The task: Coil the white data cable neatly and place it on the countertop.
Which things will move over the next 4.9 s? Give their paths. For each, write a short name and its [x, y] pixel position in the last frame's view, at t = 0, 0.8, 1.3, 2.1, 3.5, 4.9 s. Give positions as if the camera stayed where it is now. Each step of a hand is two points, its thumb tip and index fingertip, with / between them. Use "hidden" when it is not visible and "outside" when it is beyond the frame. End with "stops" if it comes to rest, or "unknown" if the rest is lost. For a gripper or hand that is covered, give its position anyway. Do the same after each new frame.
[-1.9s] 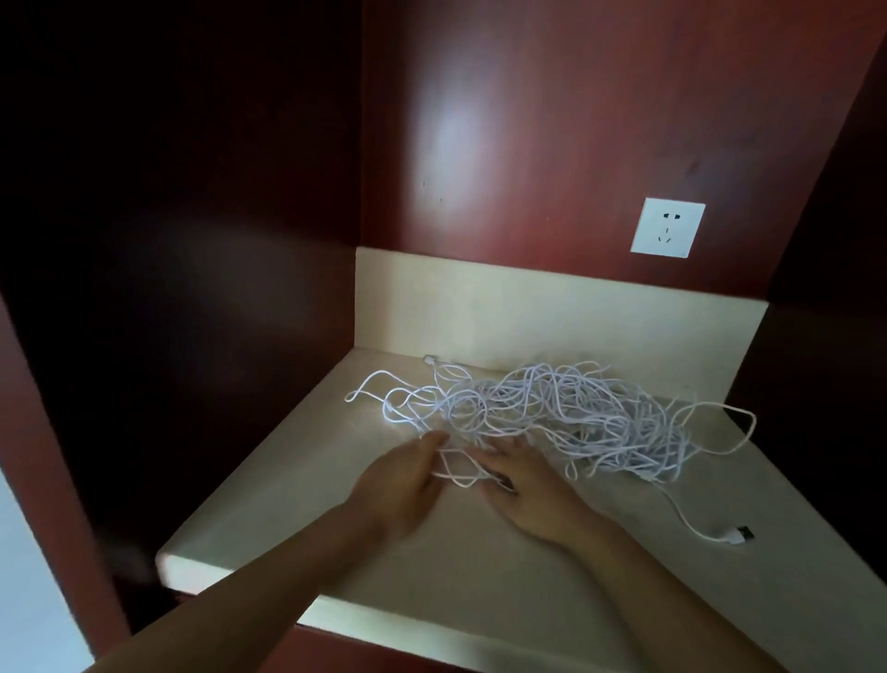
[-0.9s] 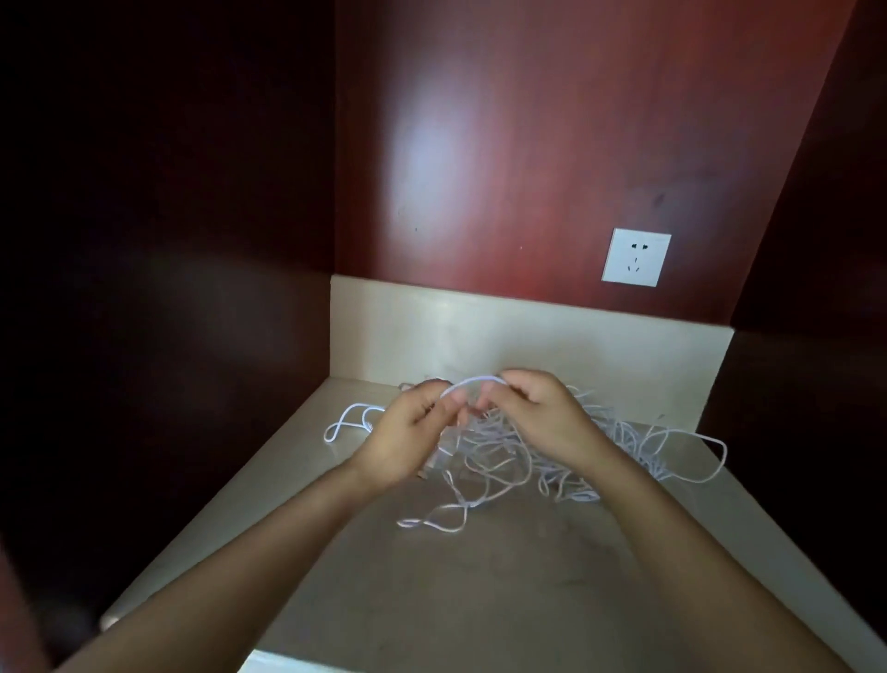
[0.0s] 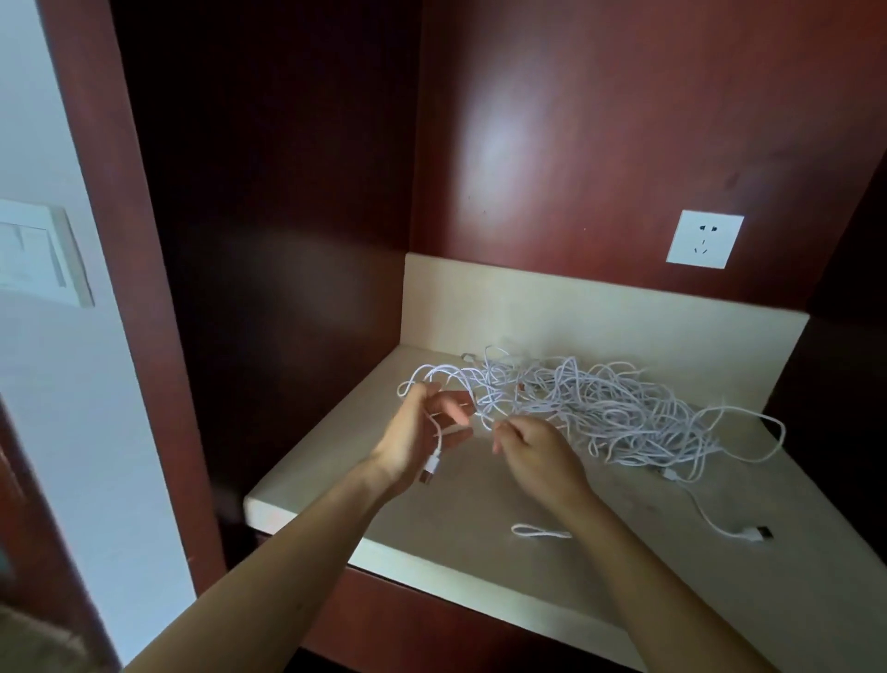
white data cable: [455, 423] [424, 395] [431, 398] [453, 433] [437, 354] [409, 384]
left hand: [440, 386]/[465, 426] [423, 369]/[440, 377] [400, 374]/[393, 377] [466, 388]/[456, 433] [423, 319]/[442, 335] [359, 332]/[373, 341]
right hand: [500, 420]/[499, 452] [443, 423]/[440, 448] [459, 396]/[480, 406] [470, 394]/[475, 388] [538, 385]/[522, 377] [475, 456]/[461, 446]

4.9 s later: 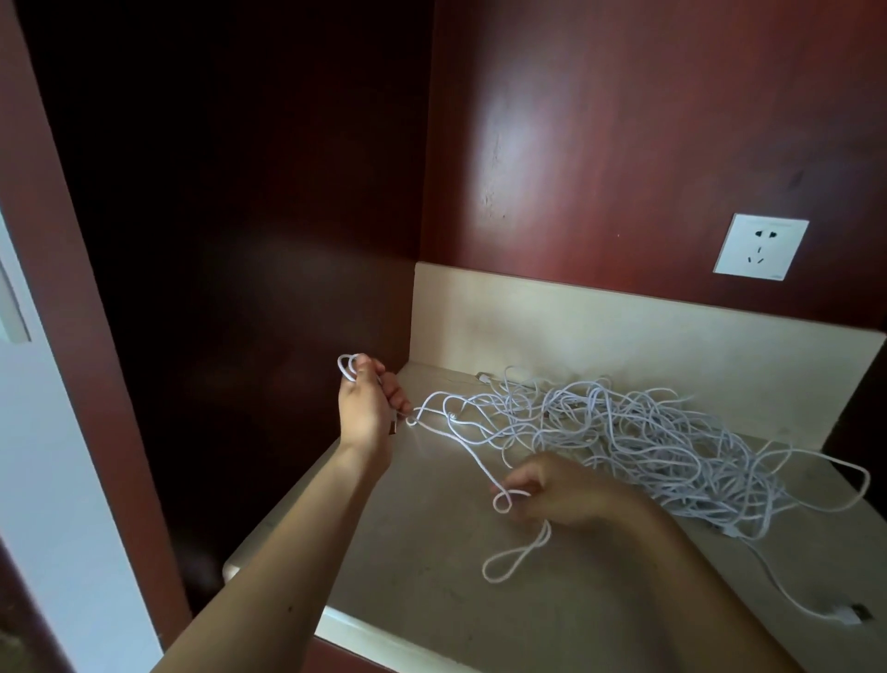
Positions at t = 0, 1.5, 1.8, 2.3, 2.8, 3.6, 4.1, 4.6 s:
white data cable: [423, 423] [481, 442] [478, 447] [449, 407] [432, 423] [491, 422] [428, 405] [421, 421]
left hand: [364, 360]/[381, 372] [493, 409]/[494, 454] [511, 428]/[469, 465] [441, 359]/[481, 379] [427, 376]/[430, 406] [493, 390]/[505, 451] [420, 370]/[461, 389] [423, 370]/[421, 402]
right hand: [501, 508]/[483, 494] [508, 408]/[508, 413] [500, 417]/[499, 423] [498, 466]/[480, 453] [495, 468]/[488, 485] [534, 377]/[508, 426] [531, 429]/[524, 458] [491, 503]/[494, 533]

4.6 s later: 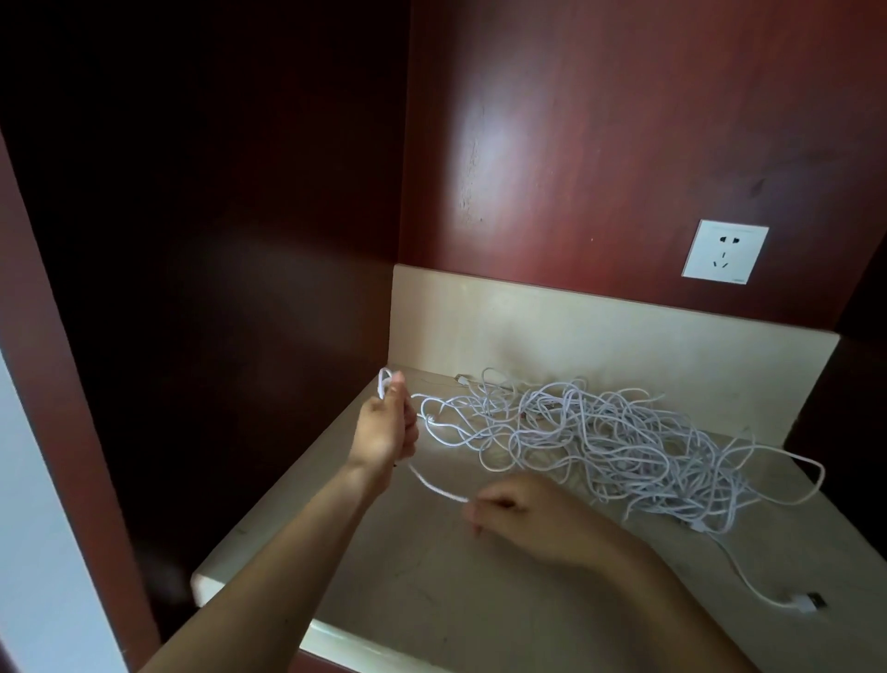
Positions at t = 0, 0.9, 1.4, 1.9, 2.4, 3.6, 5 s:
white data cable: [396, 423] [450, 439] [420, 410] [473, 452] [483, 452] [477, 458] [502, 456]
left hand: [400, 373]/[397, 404] [467, 395]/[477, 457] [411, 357]/[433, 390] [482, 402]/[480, 460] [504, 406]/[482, 451] [492, 405]/[487, 473] [512, 495]/[536, 473]
right hand: [466, 504]/[469, 533] [485, 408]/[481, 435] [467, 463]/[476, 479] [499, 416]/[510, 439] [512, 404]/[503, 422] [504, 403]/[498, 420] [512, 462]/[495, 435]

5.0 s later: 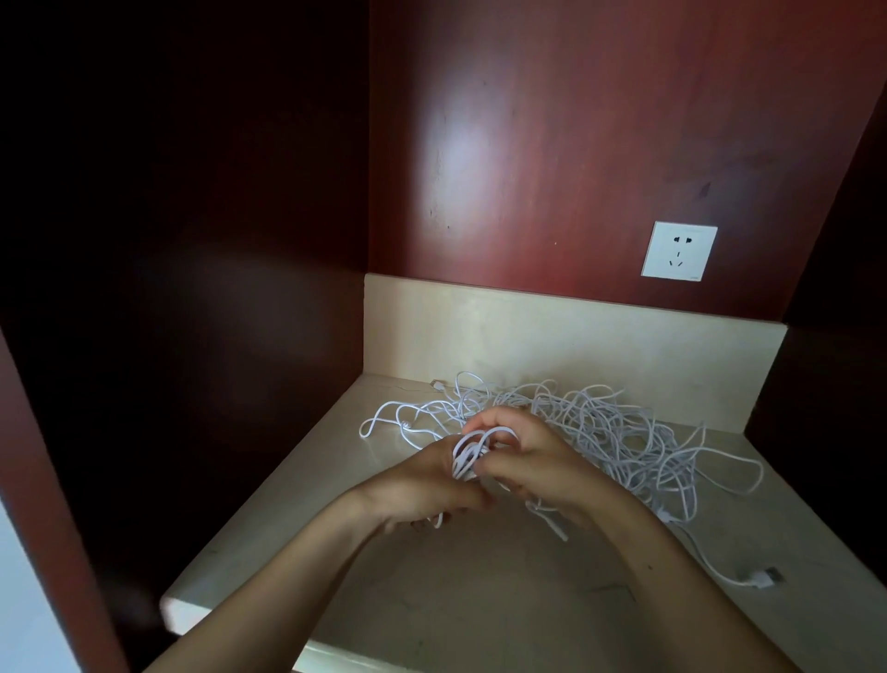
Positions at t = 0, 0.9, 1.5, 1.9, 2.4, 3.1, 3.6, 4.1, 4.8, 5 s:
white data cable: [471, 458] [475, 464] [477, 431] [470, 431] [479, 432] [484, 460] [465, 430] [495, 472] [501, 417] [495, 431]
left hand: [482, 495]/[504, 473] [502, 476]/[505, 514] [463, 392]/[469, 431] [453, 393]/[444, 422] [464, 386]/[466, 424] [486, 396]/[464, 443] [438, 366]/[439, 376] [478, 401]/[480, 399] [487, 403]/[487, 441] [495, 425]/[493, 439]
right hand: [481, 463]/[464, 438] [464, 441]/[463, 443] [480, 404]/[482, 409] [500, 415]/[498, 423] [473, 428]/[464, 423] [491, 398]/[482, 416] [444, 461]/[442, 495] [494, 414]/[497, 435] [497, 428]/[502, 463] [505, 437]/[510, 472]

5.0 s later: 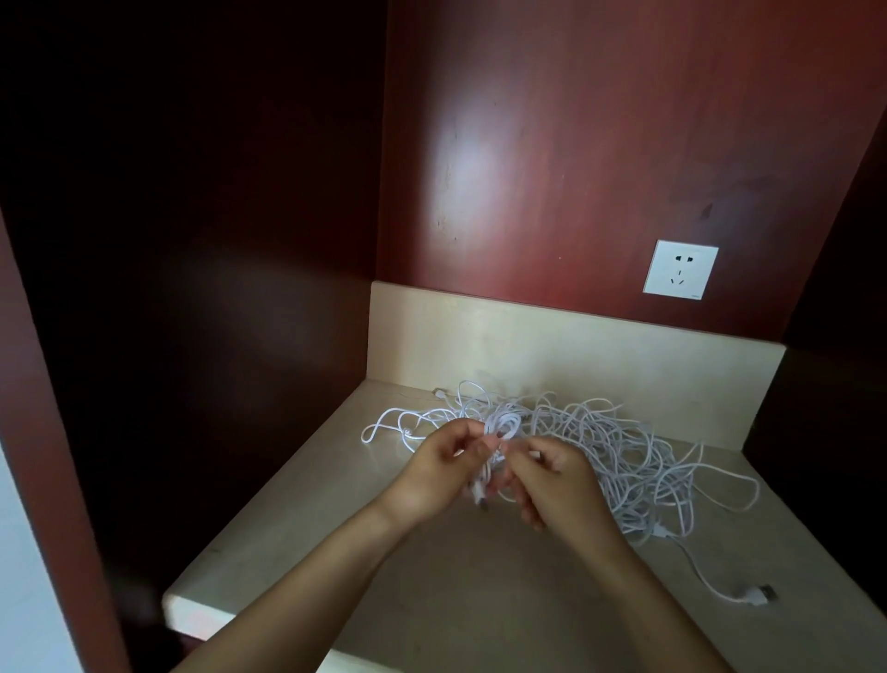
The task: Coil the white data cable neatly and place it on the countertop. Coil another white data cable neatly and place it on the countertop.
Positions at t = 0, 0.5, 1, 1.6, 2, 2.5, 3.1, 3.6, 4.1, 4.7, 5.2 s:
white data cable: [496, 440] [480, 455] [479, 453] [479, 466] [487, 475] [473, 455] [479, 472] [468, 461] [383, 462] [330, 479] [321, 479]
left hand: [496, 434]/[494, 448] [493, 452]/[479, 457] [487, 458]/[484, 452] [491, 485]/[486, 462] [492, 493]/[491, 465] [472, 457]/[479, 447] [488, 484]/[489, 462] [460, 450]/[457, 438] [378, 440]/[364, 433] [328, 465]/[337, 433] [429, 457]/[437, 399]
right hand: [506, 446]/[510, 481] [495, 467]/[493, 463] [491, 463]/[504, 451] [480, 467]/[480, 460] [484, 475]/[488, 474] [477, 464]/[484, 465] [502, 455]/[499, 468] [490, 467]/[493, 467] [385, 494]/[398, 484] [350, 493]/[332, 485] [468, 466]/[456, 453]

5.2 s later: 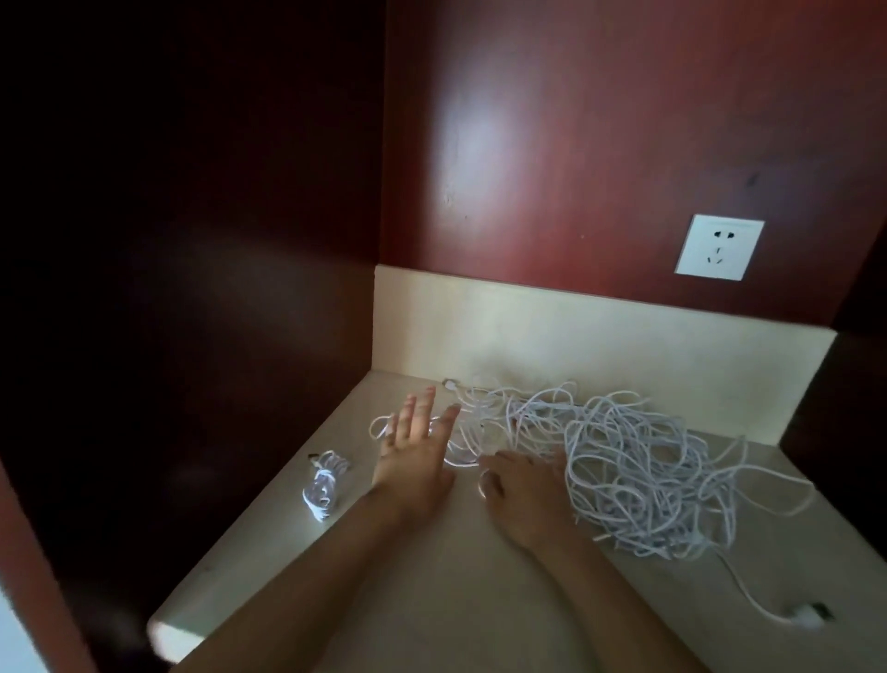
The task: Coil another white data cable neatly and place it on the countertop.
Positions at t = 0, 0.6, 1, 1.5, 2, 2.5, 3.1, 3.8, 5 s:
white data cable: [459, 436] [563, 467] [554, 465] [513, 464] [503, 465] [507, 457] [524, 486] [517, 518] [462, 499]
tangled pile of white cables: [631, 469] [714, 485] stops
left hand: [447, 459]/[455, 396] [569, 510]/[578, 464] [523, 448]/[537, 443] [478, 443]/[489, 435] [480, 429]/[474, 387] [488, 406]/[501, 418] [495, 469]/[498, 464] [498, 481]/[501, 491] [387, 420]/[398, 404]
right hand: [489, 469]/[476, 454] [623, 506]/[608, 511] [590, 447]/[582, 454] [500, 414]/[498, 409] [493, 397]/[490, 404] [521, 404]/[524, 400] [553, 454]/[536, 463] [510, 481]/[507, 478] [498, 519]/[506, 530]

